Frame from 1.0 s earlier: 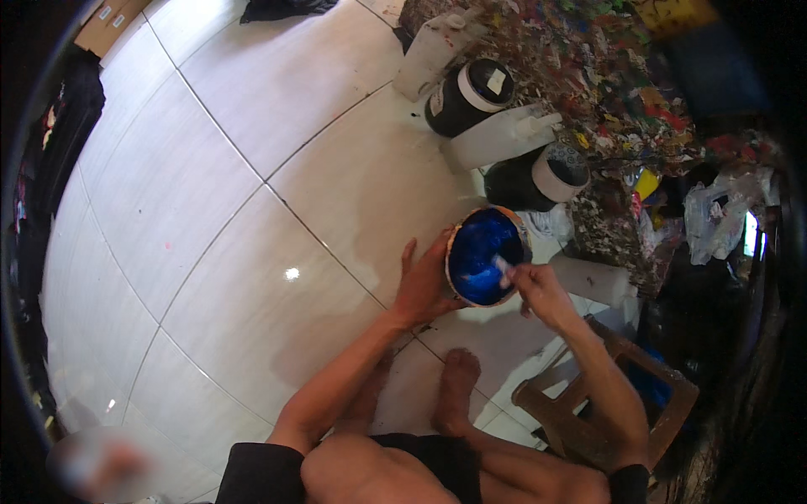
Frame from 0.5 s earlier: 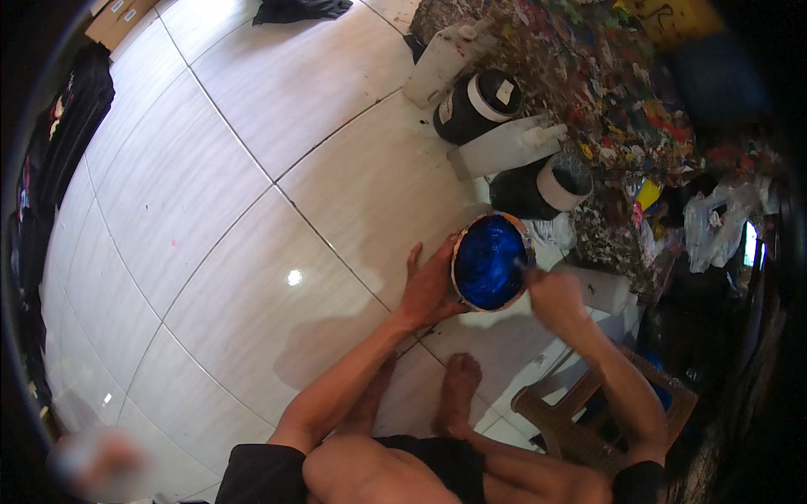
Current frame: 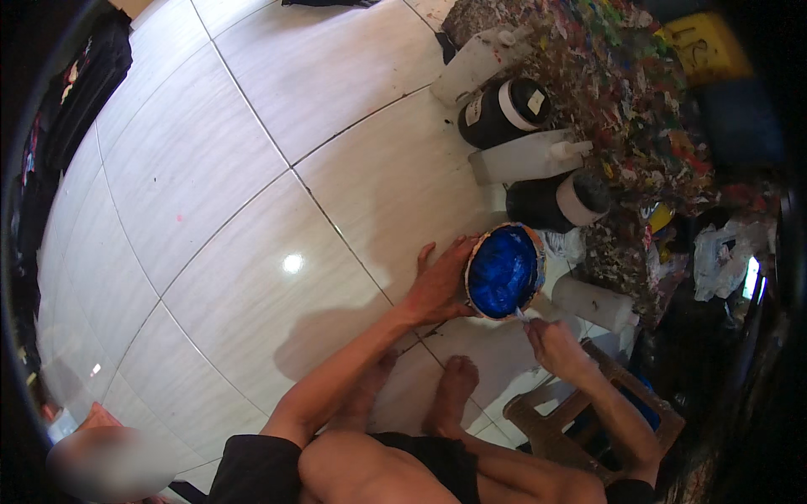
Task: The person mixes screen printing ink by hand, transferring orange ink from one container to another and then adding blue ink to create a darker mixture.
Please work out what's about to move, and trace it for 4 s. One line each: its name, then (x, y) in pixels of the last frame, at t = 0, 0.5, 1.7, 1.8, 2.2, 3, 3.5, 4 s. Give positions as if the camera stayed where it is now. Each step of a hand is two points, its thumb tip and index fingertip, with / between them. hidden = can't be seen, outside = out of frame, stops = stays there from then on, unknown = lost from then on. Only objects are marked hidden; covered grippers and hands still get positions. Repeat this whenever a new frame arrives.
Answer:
small mixing spatula: (523, 318) (525, 284) (507, 263) (532, 245) (543, 261) (543, 259) (540, 306) (535, 291)
right hand: (543, 327)/(537, 308) (541, 311)/(538, 306) (541, 281)/(527, 259) (559, 279)/(543, 253) (564, 293)/(556, 268) (568, 288)/(559, 262) (560, 326)/(554, 303) (549, 322)/(548, 309)

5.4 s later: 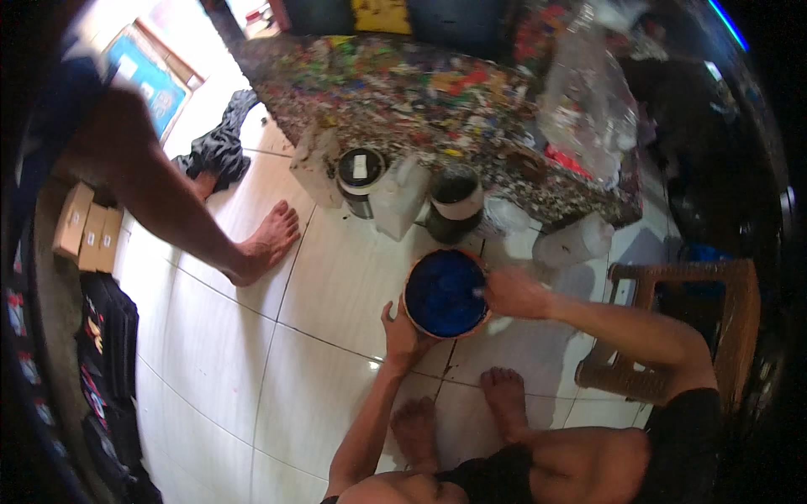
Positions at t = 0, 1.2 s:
right hand: (474, 298)/(485, 299) (449, 299)/(454, 296)

